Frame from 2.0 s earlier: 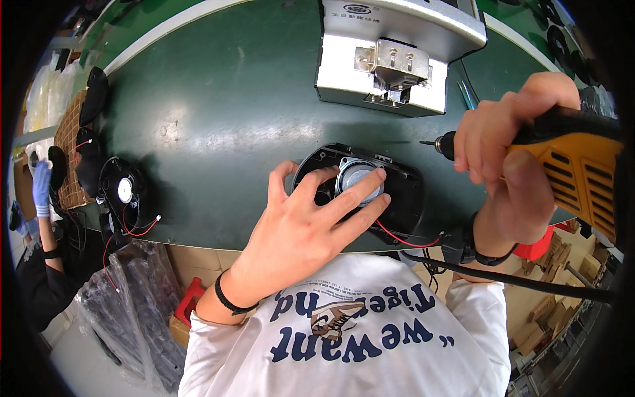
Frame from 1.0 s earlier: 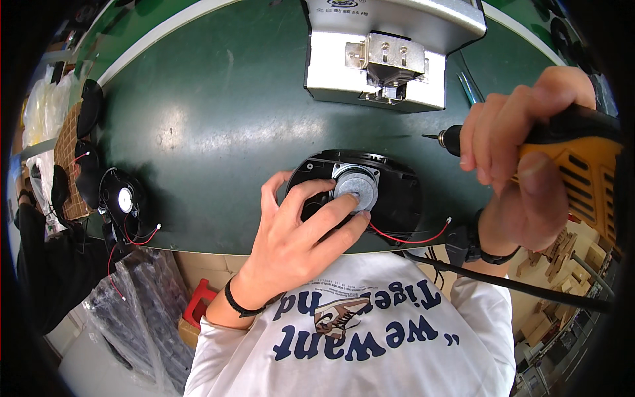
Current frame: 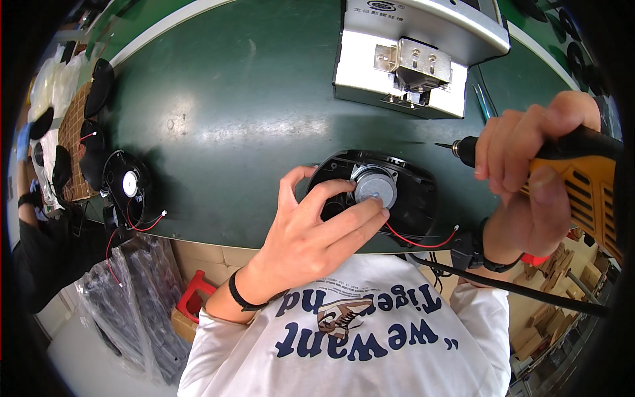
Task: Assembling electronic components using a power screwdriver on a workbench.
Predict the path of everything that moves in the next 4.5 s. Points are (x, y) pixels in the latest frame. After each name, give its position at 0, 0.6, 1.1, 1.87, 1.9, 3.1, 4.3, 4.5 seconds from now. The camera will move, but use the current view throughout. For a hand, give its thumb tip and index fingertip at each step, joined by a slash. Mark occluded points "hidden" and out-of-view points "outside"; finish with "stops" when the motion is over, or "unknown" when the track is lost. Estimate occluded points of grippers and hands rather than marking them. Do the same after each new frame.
yellow and black power screwdriver: (558, 174) (565, 177) (570, 180) (592, 105) (590, 102) (437, 272) (391, 240) (444, 270)
black oval speaker housing with red wire: (373, 193) (373, 193) (373, 189) (381, 187) (381, 187) (384, 187) (378, 186) (385, 187)
left hand: (361, 233)/(378, 212) (360, 229)/(376, 213) (360, 224)/(373, 204) (370, 216)/(380, 202) (371, 216)/(381, 202) (373, 225)/(380, 206) stops

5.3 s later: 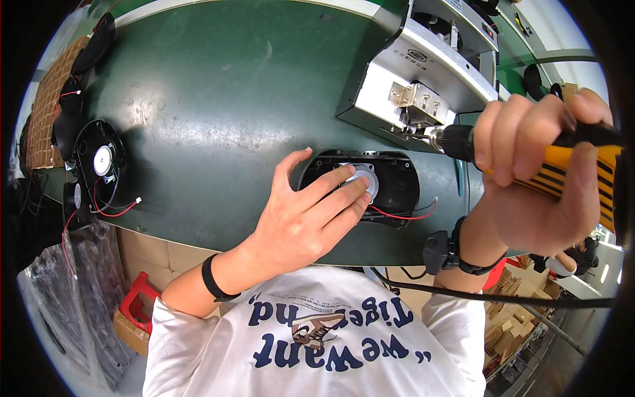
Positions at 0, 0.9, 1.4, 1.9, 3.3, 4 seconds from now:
yellow and black power screwdriver: (544, 161) (562, 263) (561, 279) (564, 284) (554, 271) (505, 252)
left hand: (345, 222)/(360, 199) (359, 195)/(362, 184) (356, 188)/(356, 188) (358, 190)/(356, 193) (350, 205)/(356, 192) (347, 221)/(358, 207)

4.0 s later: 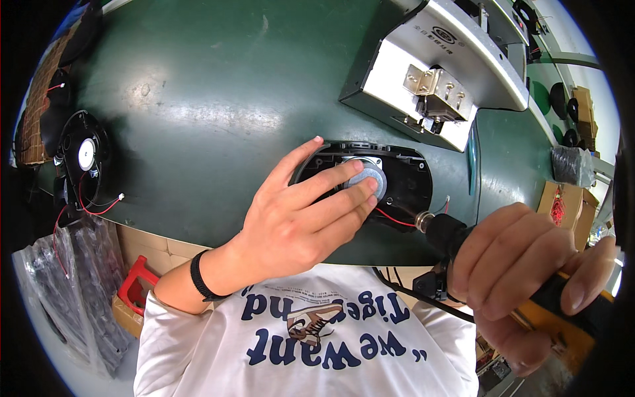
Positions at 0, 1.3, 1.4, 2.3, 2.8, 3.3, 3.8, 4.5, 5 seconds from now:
yellow and black power screwdriver: (526, 293) (497, 300) (497, 301) (490, 306) (553, 324) (562, 315) (562, 339) (497, 320) (494, 318)
black oval speaker housing with red wire: (365, 184) (366, 184) (366, 185) (366, 186) (360, 191) (329, 188) (360, 195) (355, 189) (354, 185)
left hand: (348, 219)/(361, 205) (358, 211)/(359, 205) (359, 210)/(359, 205) (362, 204)/(358, 203) (341, 216)/(359, 201) (304, 207)/(317, 196) (326, 217)/(346, 200) (340, 216)/(357, 197) (340, 215)/(353, 199)
right hand: (501, 377)/(577, 286) (421, 375)/(528, 315) (421, 376)/(527, 316) (439, 357)/(515, 292) unknown

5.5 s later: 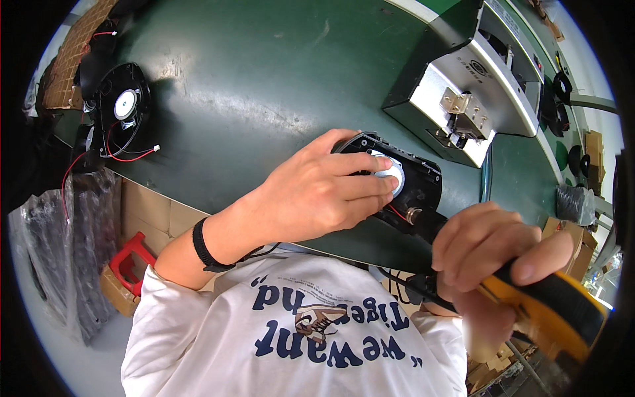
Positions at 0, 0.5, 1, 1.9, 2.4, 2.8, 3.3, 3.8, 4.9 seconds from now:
yellow and black power screwdriver: (514, 283) (564, 260) (558, 211) (582, 299) (573, 302) (556, 272) (566, 288) (565, 283) (540, 276)
black oval speaker housing with red wire: (387, 181) (305, 47) outside outside outside outside outside hidden hidden
black oval speaker housing with red wire: (124, 105) (124, 105) (124, 105) (124, 105) (124, 105) (134, 107) (334, 168) (371, 182) (385, 199)
left hand: (363, 211)/(382, 193) (281, 103)/(294, 53) outside (350, 217)/(339, 231) (183, 151)/(144, 181) (164, 123)/(148, 124) (277, 198)/(290, 188) (313, 194)/(327, 187) (367, 215)/(371, 192)
right hand: (480, 344)/(524, 261) (549, 260)/(551, 191) (511, 203)/(533, 159) (559, 333)/(567, 252) (567, 328)/(590, 270) (551, 283)/(561, 220) (565, 319)/(593, 251) (565, 337)/(604, 272) (532, 313)/(535, 272)

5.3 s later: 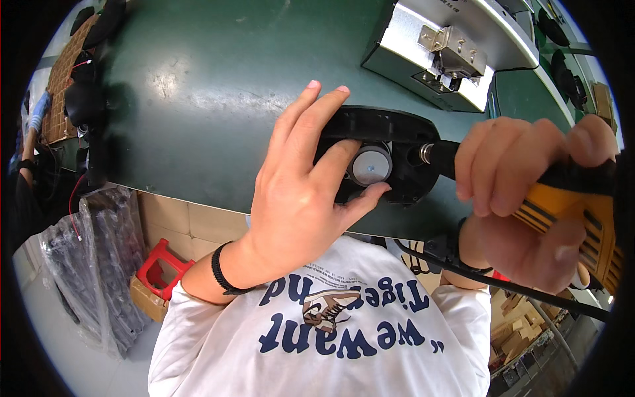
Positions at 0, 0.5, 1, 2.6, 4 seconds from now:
yellow and black power screwdriver: (546, 194) (537, 174) (536, 170) (543, 176) (582, 216)
left hand: (362, 183)/(354, 143) (363, 175)/(355, 136) (367, 177)/(359, 134) (365, 178)/(350, 139) (345, 186)/(372, 164)
right hand: (544, 299)/(552, 165) (571, 248)/(557, 71) (562, 244)/(558, 74) (553, 245)/(561, 89) unknown

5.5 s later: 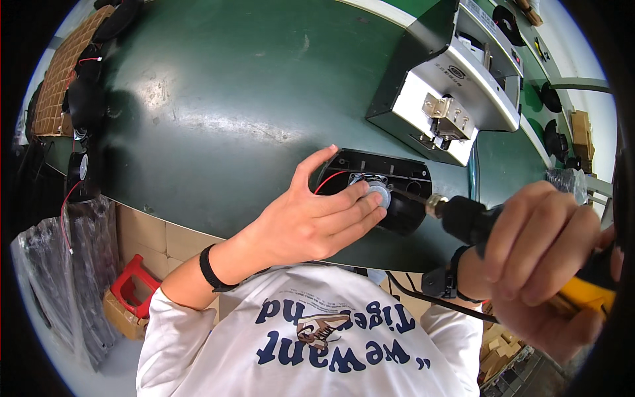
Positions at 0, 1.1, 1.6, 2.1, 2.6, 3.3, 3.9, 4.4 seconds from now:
yellow and black power screwdriver: (558, 260) (561, 237) (565, 249) (560, 251) hidden hidden hidden hidden
left hand: (358, 219)/(376, 211) (358, 272)/(360, 225) (318, 209)/(357, 192) (347, 220)/(359, 208) (351, 217)/(363, 210) (351, 222)/(358, 207) stops
right hand: (568, 342)/(611, 240) (603, 246)/(547, 267) (591, 251)/(553, 261) (595, 259)/(539, 292) unknown

